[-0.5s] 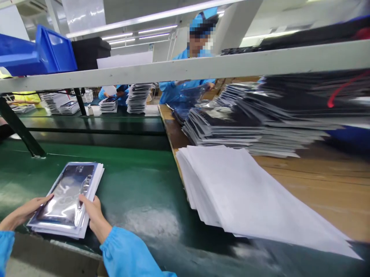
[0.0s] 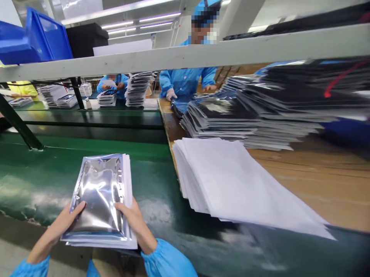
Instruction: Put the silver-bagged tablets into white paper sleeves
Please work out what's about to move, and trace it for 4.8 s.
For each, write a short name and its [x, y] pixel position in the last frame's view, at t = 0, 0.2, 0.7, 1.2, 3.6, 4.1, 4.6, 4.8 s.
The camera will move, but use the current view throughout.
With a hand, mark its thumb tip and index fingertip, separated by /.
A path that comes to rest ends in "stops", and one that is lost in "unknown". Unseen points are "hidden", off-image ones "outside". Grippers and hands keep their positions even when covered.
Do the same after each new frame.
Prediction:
stack of bagged tablets and paper sleeves: [101, 200] [121, 217] [137, 224] stops
silver-bagged tablet: [98, 195] [120, 211] [123, 218] [124, 209] [162, 274] [163, 266] [156, 263] [156, 263]
white paper sleeve: hidden hidden hidden hidden [115, 207] [116, 220] [111, 220] [111, 221]
left hand: [85, 202]/[85, 206] [104, 215]/[100, 213] [100, 212]/[97, 219] [108, 220]/[102, 208] [96, 263]/[94, 271] outside outside outside
right hand: [115, 204]/[118, 194] [141, 223]/[145, 203] [149, 221]/[152, 211] [152, 218]/[152, 212] outside/[182, 269] outside/[181, 270] [177, 275]/[175, 271] [178, 273]/[177, 269]

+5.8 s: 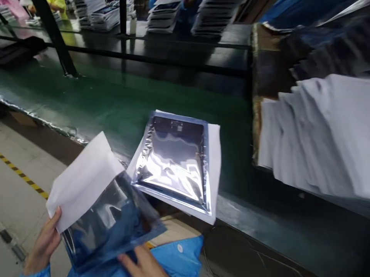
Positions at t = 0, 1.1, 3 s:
silver-bagged tablet: [110, 227] outside hidden
white paper sleeve: [84, 182] [113, 246] outside
left hand: [66, 206]/[66, 197] [78, 251]/[83, 259] [127, 183]/[125, 175]
right hand: [121, 252]/[120, 237] [149, 256]/[142, 248] outside

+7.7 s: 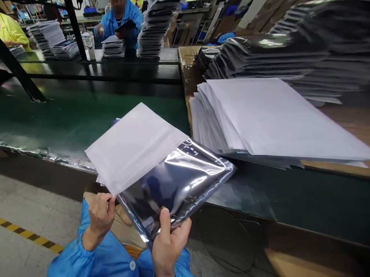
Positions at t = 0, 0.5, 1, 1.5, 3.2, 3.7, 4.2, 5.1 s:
silver-bagged tablet: [171, 185] [141, 200] [121, 232] [102, 262] hidden hidden hidden hidden
white paper sleeve: [134, 146] [105, 169] [77, 193] [95, 221] [65, 227] [282, 72] [267, 105] [285, 113]
left hand: [112, 200]/[114, 204] [75, 200]/[81, 190] [52, 229]/[55, 220] [70, 238]/[74, 231] unknown
right hand: [167, 209]/[168, 212] [132, 233]/[150, 216] unknown

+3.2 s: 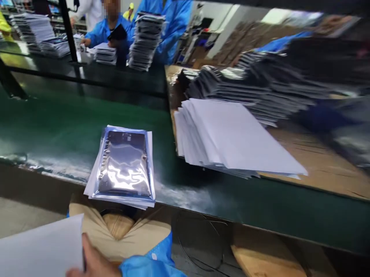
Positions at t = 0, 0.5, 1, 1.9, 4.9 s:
white paper sleeve: [43, 250] [244, 103] [232, 127] [234, 133] [234, 133]
silver-bagged tablet: [125, 163] [125, 163] [125, 163] [128, 160] [161, 225]
right hand: [71, 276]/[73, 238] [308, 142]/[310, 130] [291, 153]/[285, 148] [150, 162]/[151, 165] [186, 244]/[178, 229]

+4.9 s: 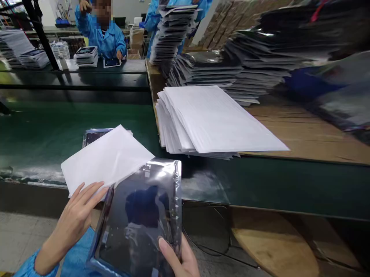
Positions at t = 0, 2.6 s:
white paper sleeve: [106, 162] [82, 209]
left hand: [84, 205]/[107, 188] [29, 241]/[41, 235]

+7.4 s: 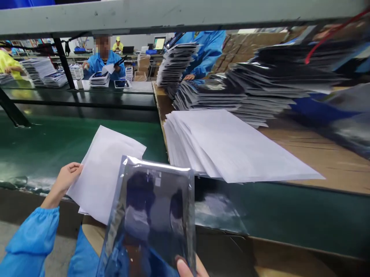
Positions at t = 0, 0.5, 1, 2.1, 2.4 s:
silver-bagged tablet: hidden hidden [137, 227] [130, 199] [128, 200]
white paper sleeve: [105, 171] [99, 172] [100, 170] [87, 181] [86, 183]
left hand: [87, 166]/[83, 168] [108, 187]/[108, 186] [97, 194]/[106, 190] [87, 226]/[87, 228] [83, 232]/[85, 232]

